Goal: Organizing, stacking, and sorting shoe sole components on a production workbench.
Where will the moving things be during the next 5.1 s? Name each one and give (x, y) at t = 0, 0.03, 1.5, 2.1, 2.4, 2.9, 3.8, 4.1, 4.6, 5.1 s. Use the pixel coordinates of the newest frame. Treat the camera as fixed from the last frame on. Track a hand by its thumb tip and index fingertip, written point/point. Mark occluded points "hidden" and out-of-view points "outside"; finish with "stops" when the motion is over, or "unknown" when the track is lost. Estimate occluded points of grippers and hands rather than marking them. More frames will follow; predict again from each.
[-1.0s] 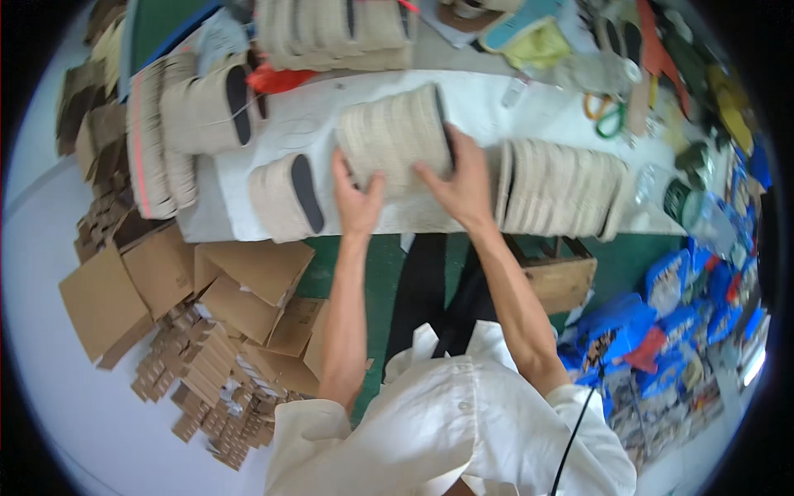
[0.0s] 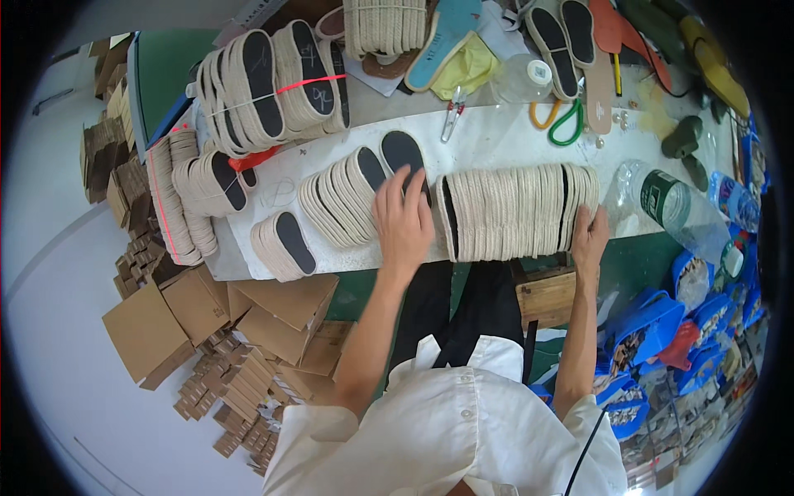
medium stack of beige soles: (341, 198) (341, 198) (341, 198) (352, 200) (362, 220) (355, 221) (355, 221) (359, 218) (345, 217) (339, 225)
small stack of beige soles: (283, 244) (283, 244) (283, 244) (283, 244) (283, 244) (305, 226) (304, 227) (306, 225) (290, 228) (287, 237)
long stack of beige soles: (517, 212) (517, 212) (478, 177) (444, 180) (456, 203) stops
left hand: (432, 201)/(420, 172) (428, 191)/(417, 162) (429, 233)/(409, 195) (343, 197)/(329, 196) (356, 226)/(342, 216) (327, 231)/(272, 219) (304, 227)/(278, 226) (305, 225)/(294, 217) (292, 230)/(288, 219) (284, 239)/(282, 224)
right hand: (583, 208)/(585, 204) (583, 206)/(584, 203) (533, 183)/(560, 167) (513, 183)/(542, 160) (531, 210)/(558, 186) (531, 209)/(559, 183) (437, 245)/(443, 221) (386, 254)/(402, 218) (361, 242)/(394, 206) (351, 243)/(389, 202)

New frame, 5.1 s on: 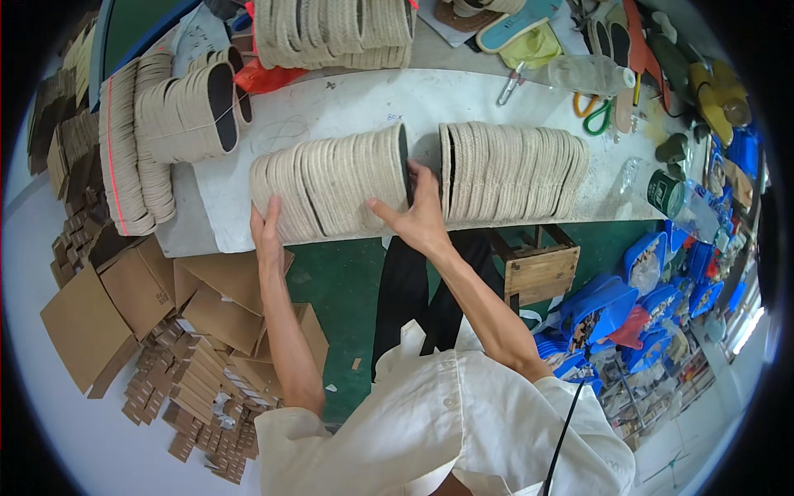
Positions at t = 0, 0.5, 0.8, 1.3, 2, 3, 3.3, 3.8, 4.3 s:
medium stack of beige soles: (357, 181) (355, 194) (504, 210) (545, 193) (543, 233) (438, 431) (402, 445) (385, 435) (393, 459)
small stack of beige soles: (282, 195) (275, 210) (392, 203) (460, 185) (438, 244) (419, 377) (433, 413) (433, 427) (429, 455)
long stack of beige soles: (512, 171) (512, 171) (512, 171) (512, 171) (509, 176) (487, 413) (452, 446) (416, 443) (411, 464)
left hand: (273, 198)/(265, 182) (260, 222)/(247, 202) (372, 227)/(342, 194) (388, 171)/(409, 157) unknown
right hand: (371, 203)/(414, 161) (367, 225)/(408, 180) (524, 228)/(553, 203) (593, 191)/(574, 178) (587, 207)/(567, 194) (461, 435)/(470, 407) (404, 462)/(416, 440) (370, 444)/(380, 428) (370, 460)/(375, 446)

